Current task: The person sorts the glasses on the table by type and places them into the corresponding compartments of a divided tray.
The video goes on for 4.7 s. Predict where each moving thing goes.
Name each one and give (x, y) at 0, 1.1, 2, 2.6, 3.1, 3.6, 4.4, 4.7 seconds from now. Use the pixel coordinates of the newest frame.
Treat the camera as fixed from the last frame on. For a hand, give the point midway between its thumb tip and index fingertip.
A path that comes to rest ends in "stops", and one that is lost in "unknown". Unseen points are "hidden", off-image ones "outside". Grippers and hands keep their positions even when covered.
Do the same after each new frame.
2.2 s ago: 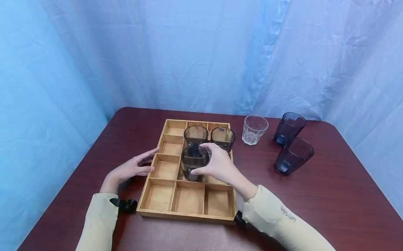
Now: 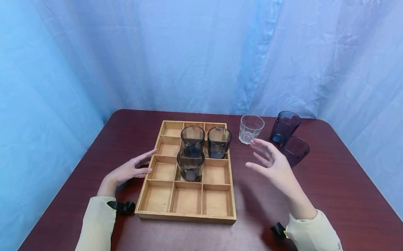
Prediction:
dark tinted glass: (293, 151) (293, 151) (293, 151) (290, 154) (289, 154) (286, 154) (266, 152) (255, 152)
right hand: (252, 151) (300, 149) (305, 147) (300, 146) (297, 146) (293, 146) (273, 146) (262, 145)

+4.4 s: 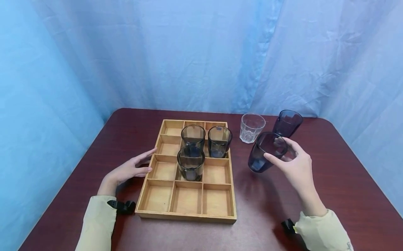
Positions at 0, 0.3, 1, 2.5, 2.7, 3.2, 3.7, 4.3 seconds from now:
dark tinted glass: (267, 151) (256, 151) (237, 151) (223, 164) stops
right hand: (274, 145) (263, 145) (244, 146) (228, 157) (227, 157) (226, 158) (227, 159) (235, 150)

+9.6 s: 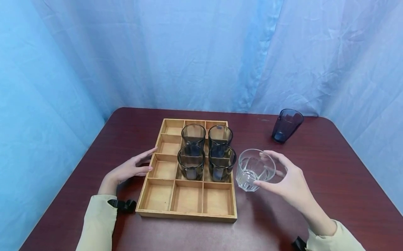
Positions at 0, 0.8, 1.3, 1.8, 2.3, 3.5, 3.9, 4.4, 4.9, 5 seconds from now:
clear faceted glass: (254, 169) (225, 185) (206, 186) (196, 186) (192, 187) (189, 192) stops
right hand: (260, 165) (230, 181) (211, 183) (201, 183) (198, 185) (193, 190) (193, 190) (202, 185) (222, 177) (226, 175)

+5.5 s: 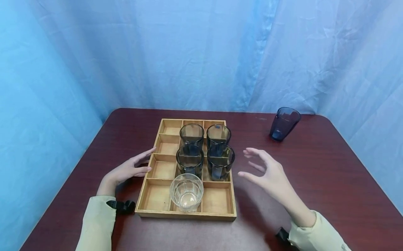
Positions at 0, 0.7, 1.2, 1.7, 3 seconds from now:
right hand: (245, 160) (272, 139) (284, 132) (294, 123) unknown

